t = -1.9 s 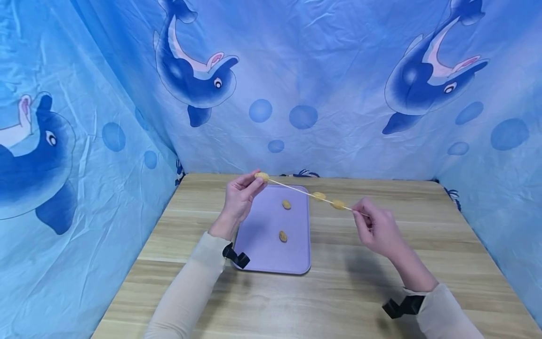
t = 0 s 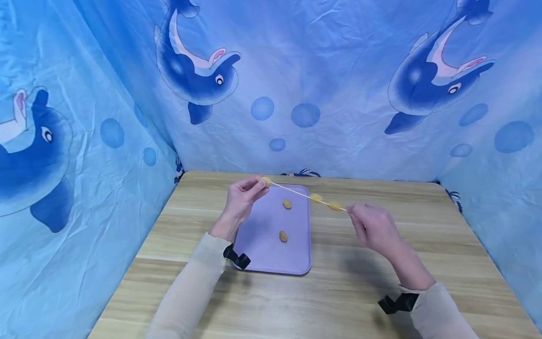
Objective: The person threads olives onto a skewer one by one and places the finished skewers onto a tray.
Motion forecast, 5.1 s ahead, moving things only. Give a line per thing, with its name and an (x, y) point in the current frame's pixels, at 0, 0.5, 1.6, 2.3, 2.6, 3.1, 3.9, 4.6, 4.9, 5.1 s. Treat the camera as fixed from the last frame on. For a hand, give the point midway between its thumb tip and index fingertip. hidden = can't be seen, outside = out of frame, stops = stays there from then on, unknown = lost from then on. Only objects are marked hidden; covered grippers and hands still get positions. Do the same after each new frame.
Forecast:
left hand: (259, 179) (259, 177) (260, 180) (259, 181) (259, 180) (258, 180) (261, 176) (267, 184) stops
right hand: (349, 217) (341, 221) (341, 212) (338, 217) (337, 215) (336, 216) (333, 213) (312, 204) stops

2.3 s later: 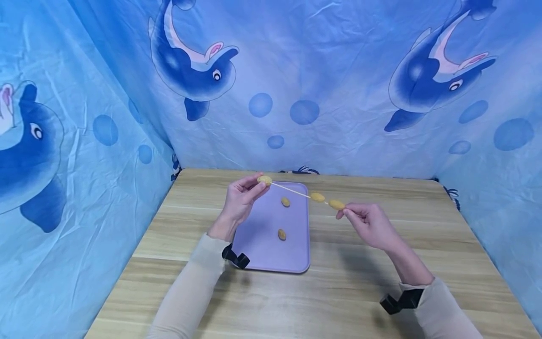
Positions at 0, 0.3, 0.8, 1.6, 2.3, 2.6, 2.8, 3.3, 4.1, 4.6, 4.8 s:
yellow olive: (265, 180) (264, 179) (264, 178) (265, 176) (271, 186) (272, 186) (272, 187) (274, 188) (275, 191) stops
left hand: (258, 180) (257, 179) (257, 179) (260, 175) (266, 183) (267, 185) (268, 186) (268, 189) (270, 191) stops
right hand: (338, 216) (338, 214) (336, 215) (333, 213) (312, 203) (310, 204) (311, 205) (313, 204) (316, 207) stops

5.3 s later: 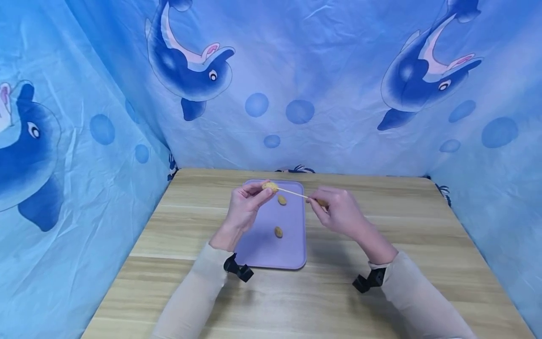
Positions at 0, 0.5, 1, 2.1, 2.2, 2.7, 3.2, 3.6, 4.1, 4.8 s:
wooden skewer with olives: (318, 201) (306, 186) (307, 194) (312, 203) (312, 204) (311, 199) (342, 186) (329, 190) (315, 197) (314, 195)
yellow olive: (270, 186) (253, 175) (254, 180) (260, 185) (261, 186) (259, 182) (231, 173) (239, 169) (244, 170) (249, 173)
left hand: (265, 187) (247, 175) (249, 178) (256, 184) (256, 184) (254, 180) (227, 168) (232, 165) (236, 166) (243, 171)
right hand: (304, 203) (333, 201) (328, 210) (334, 216) (335, 216) (337, 210) (362, 198) (353, 206) (338, 210) (337, 208)

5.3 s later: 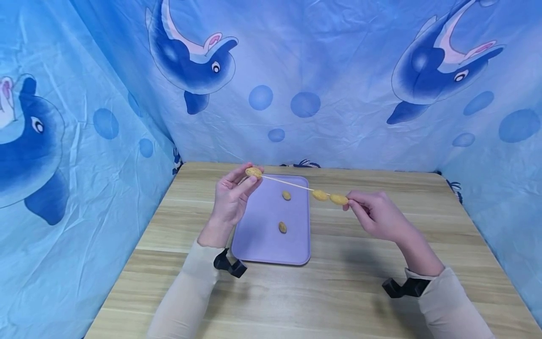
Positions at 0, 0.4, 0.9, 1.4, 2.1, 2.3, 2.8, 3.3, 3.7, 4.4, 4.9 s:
wooden skewer with olives: (319, 194) (319, 195) (315, 196) (312, 197) (308, 196) (306, 196) (303, 196) (301, 195) (300, 196) (299, 194) (298, 192)
yellow olive: (254, 172) (256, 173) (259, 176) (261, 178) (264, 179) (264, 181) (267, 181) (270, 182) (273, 183) (282, 186) (283, 185)
left hand: (249, 171) (251, 172) (253, 176) (256, 178) (260, 180) (260, 182) (263, 182) (267, 183) (269, 185) (279, 188) (277, 187)
right hand: (344, 208) (344, 210) (338, 211) (334, 211) (330, 210) (328, 209) (324, 209) (324, 208) (323, 208) stops

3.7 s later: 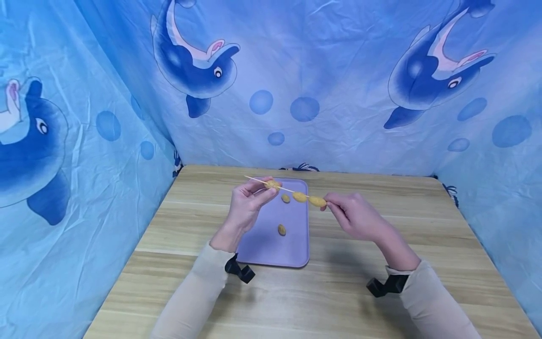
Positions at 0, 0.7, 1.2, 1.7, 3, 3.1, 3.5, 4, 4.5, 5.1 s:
wooden skewer with olives: (300, 197) (298, 195) (297, 193) (311, 187) (339, 191) (338, 192) (333, 193) (330, 193) stops
yellow olive: (273, 185) (282, 187) (282, 186) (295, 181) (324, 183) (321, 184) (315, 184) (313, 186) stops
yellow olive: (285, 199) (285, 199) (285, 199) (285, 199) (264, 157) (264, 159) (265, 165) stops
left hand: (269, 186) (279, 189) (277, 188) (281, 193) (263, 159) (262, 161) (262, 166) stops
right hand: (322, 209) (321, 208) (319, 206) (333, 203) (361, 209) (359, 209) (355, 209) stops

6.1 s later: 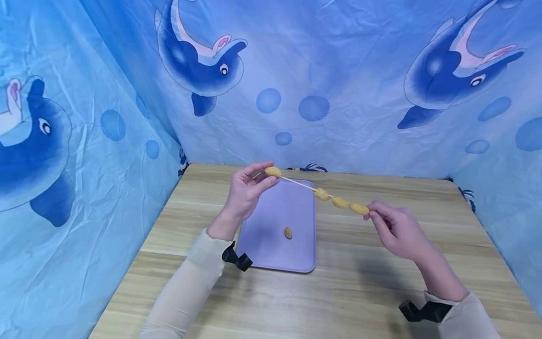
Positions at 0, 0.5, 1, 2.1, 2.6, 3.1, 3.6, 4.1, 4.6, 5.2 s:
wooden skewer with olives: (340, 202) (340, 200) (339, 201) (334, 202) (332, 201) (328, 201) (324, 199) (322, 199) (324, 200) (345, 206)
yellow olive: (322, 194) (322, 193) (320, 193) (316, 194) (314, 193) (311, 193) (308, 192) (304, 191) (308, 193) (327, 200)
yellow olive: (273, 171) (271, 172) (274, 173) (280, 177) (283, 177) (284, 179) (284, 180) (285, 181) (287, 185) (308, 191)
left hand: (268, 173) (265, 172) (268, 174) (274, 178) (277, 179) (278, 180) (279, 182) (280, 184) (280, 189) (285, 228)
right hand: (364, 219) (364, 216) (364, 217) (357, 219) (354, 219) (349, 218) (345, 217) (343, 216) (349, 218) (369, 225)

